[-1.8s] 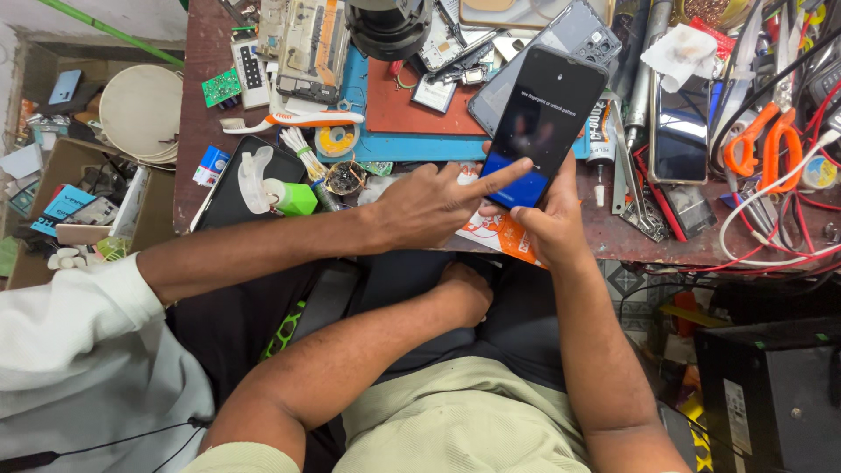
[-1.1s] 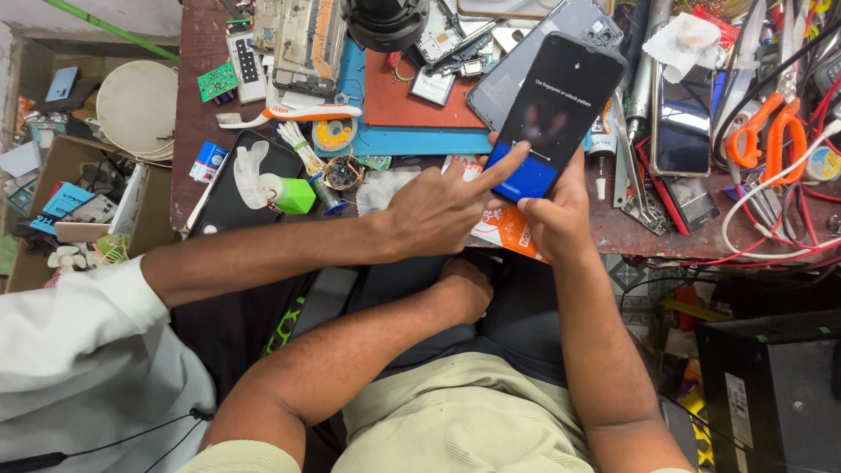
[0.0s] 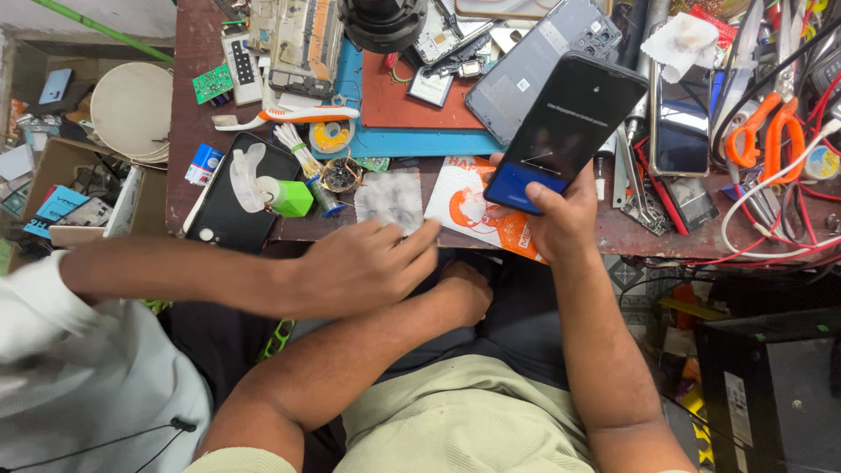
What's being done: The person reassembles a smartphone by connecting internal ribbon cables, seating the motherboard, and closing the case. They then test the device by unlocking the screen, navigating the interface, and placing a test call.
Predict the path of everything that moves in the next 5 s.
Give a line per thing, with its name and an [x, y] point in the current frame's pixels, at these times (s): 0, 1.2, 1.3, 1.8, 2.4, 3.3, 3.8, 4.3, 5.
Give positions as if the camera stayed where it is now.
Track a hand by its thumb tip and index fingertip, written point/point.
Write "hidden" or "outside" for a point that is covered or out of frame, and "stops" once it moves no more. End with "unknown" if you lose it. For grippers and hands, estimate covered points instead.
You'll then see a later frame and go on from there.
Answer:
right hand: [531, 184]/[547, 129] [531, 190]/[550, 133] [533, 192]/[549, 133] [536, 197]/[550, 131] [536, 198]/[547, 137] [526, 188]/[550, 137] [550, 184]/[550, 130] [543, 183]/[548, 133] [538, 191]/[546, 149]

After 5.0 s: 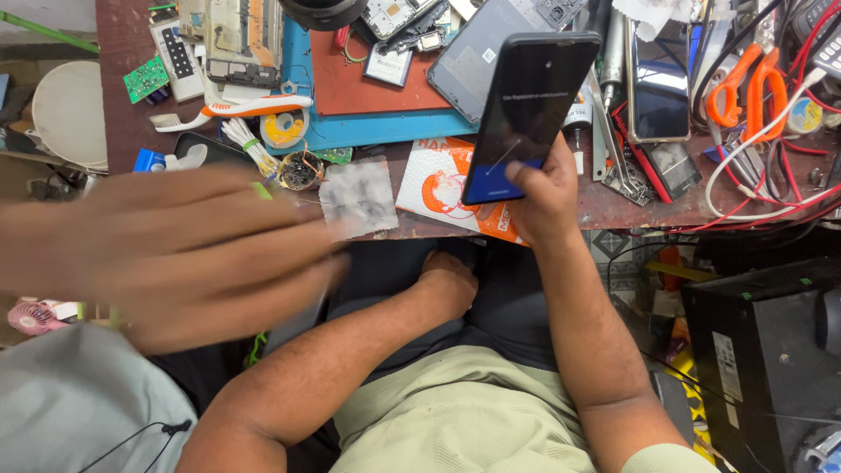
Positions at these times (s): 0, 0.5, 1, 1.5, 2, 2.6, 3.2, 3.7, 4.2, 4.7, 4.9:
black smartphone with lit screen: [531, 118] [545, 96] [542, 89] [537, 95] [525, 91] [521, 94] [526, 100] [522, 101] [536, 101] [534, 91] [539, 89]
right hand: [514, 168]/[519, 122] [541, 145]/[524, 118] [538, 152]/[516, 122] [497, 153]/[511, 113] [481, 162]/[487, 122] [487, 196]/[501, 123] [488, 191]/[506, 114] [486, 190]/[518, 102] [497, 187]/[529, 96] stops

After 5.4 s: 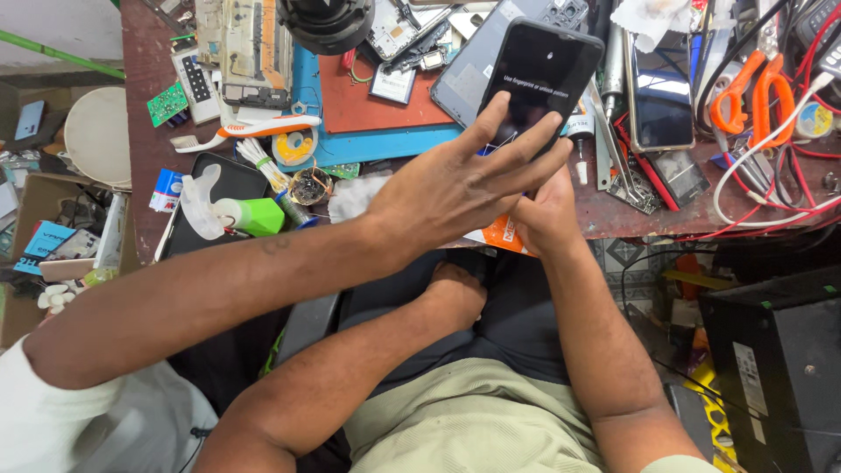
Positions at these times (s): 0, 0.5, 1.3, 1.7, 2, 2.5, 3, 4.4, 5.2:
black smartphone with lit screen: [534, 105] [524, 121] [486, 137] [490, 138] [491, 133] [492, 132] [489, 141] [525, 112] [517, 122]
left hand: [475, 316]/[473, 305] [452, 208]/[451, 192] [471, 184]/[458, 123] [451, 188]/[454, 119] [455, 185]/[453, 113] [456, 179]/[453, 112] [459, 180]/[454, 116] [464, 206]/[473, 129] [480, 203]/[453, 130]
right hand: [501, 191]/[526, 122] [501, 192]/[520, 121] [490, 195]/[513, 113] [496, 201]/[516, 114] [496, 201]/[516, 111] [497, 199]/[516, 111] [490, 199]/[512, 118] [536, 169]/[543, 92] [514, 186]/[547, 102]

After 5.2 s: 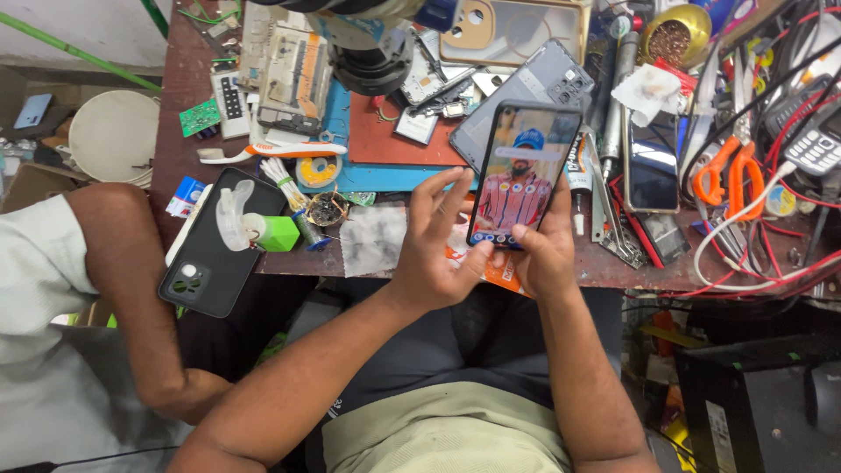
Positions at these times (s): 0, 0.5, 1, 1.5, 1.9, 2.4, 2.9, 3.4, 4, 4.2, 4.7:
black smartphone with lit screen: [524, 175] [511, 184] [516, 182] [524, 177] [524, 178] [524, 179] [520, 182] [518, 184] [518, 184] [517, 186] [511, 186]
left hand: [485, 245]/[469, 176] [513, 251]/[496, 181] [506, 258]/[464, 170] [475, 251]/[471, 167] [470, 259]/[473, 170] [458, 258]/[474, 170] [462, 260]/[473, 171] [473, 262]/[474, 172] [491, 268]/[475, 167] [492, 268]/[477, 169] [485, 252]/[469, 169]
right hand: [515, 231]/[549, 160] [503, 240]/[538, 169] [512, 240]/[539, 167] [526, 224]/[545, 159] [519, 232]/[543, 163] [514, 236]/[540, 163] [509, 241]/[542, 165] [506, 240]/[539, 165] [506, 238]/[536, 168] [505, 239]/[533, 168] [502, 238]/[529, 170]

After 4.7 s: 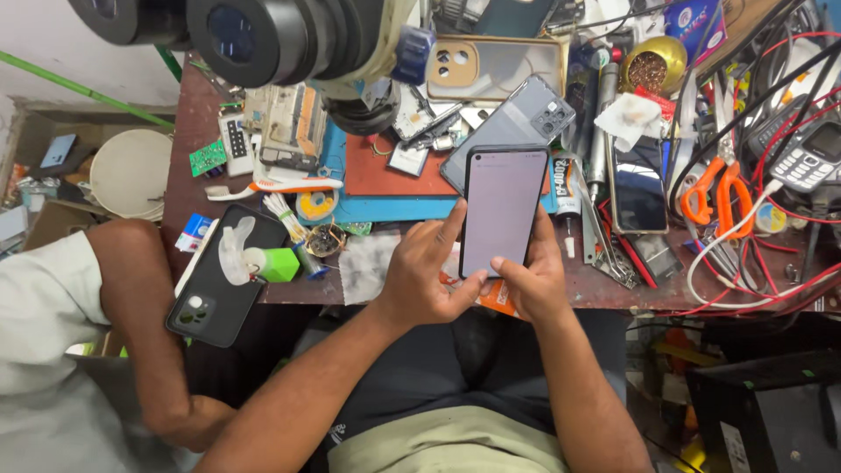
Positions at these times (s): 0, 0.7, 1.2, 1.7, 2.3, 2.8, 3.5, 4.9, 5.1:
right hand: [498, 262]/[522, 195] [495, 258]/[522, 191] [498, 257]/[529, 187] [503, 259]/[534, 188] [502, 260]/[532, 191] [517, 256]/[533, 188] [505, 263]/[530, 193] [508, 260]/[524, 198] [528, 251]/[513, 212]

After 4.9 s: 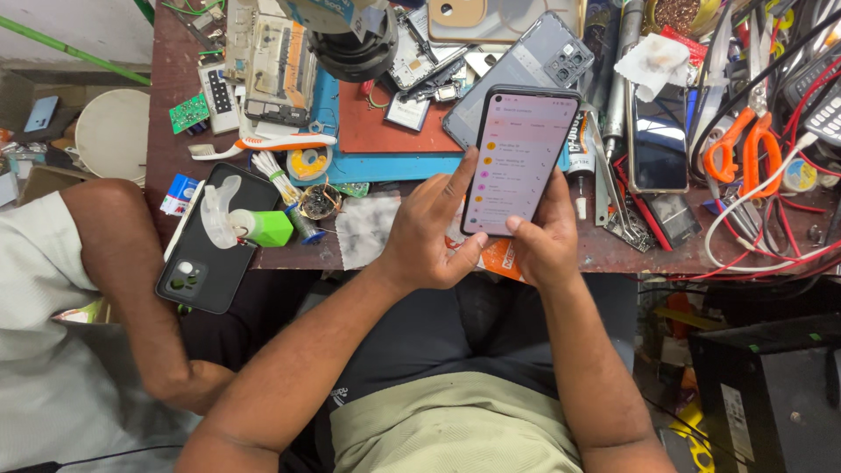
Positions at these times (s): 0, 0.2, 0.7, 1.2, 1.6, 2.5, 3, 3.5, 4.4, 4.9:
black smartphone with lit screen: [520, 162] [528, 169] [529, 171] [531, 171] [528, 169] [535, 178] [536, 175] [537, 176] [540, 179] [544, 183]
left hand: [479, 239]/[469, 146] [483, 242]/[477, 154] [488, 250]/[481, 157] [496, 243]/[477, 157] [500, 235]/[474, 154] [505, 243]/[488, 168] [507, 247]/[489, 166] [508, 250]/[489, 164] [503, 245]/[495, 172] [505, 248]/[501, 177]
right hand: [514, 221]/[532, 154] [536, 211]/[520, 171] [556, 204]/[524, 170] [561, 209]/[523, 170] [567, 206]/[524, 165] [584, 190]/[523, 171] [574, 192]/[527, 169] [567, 195]/[527, 171] [576, 187]/[533, 168] [546, 197]/[529, 180]

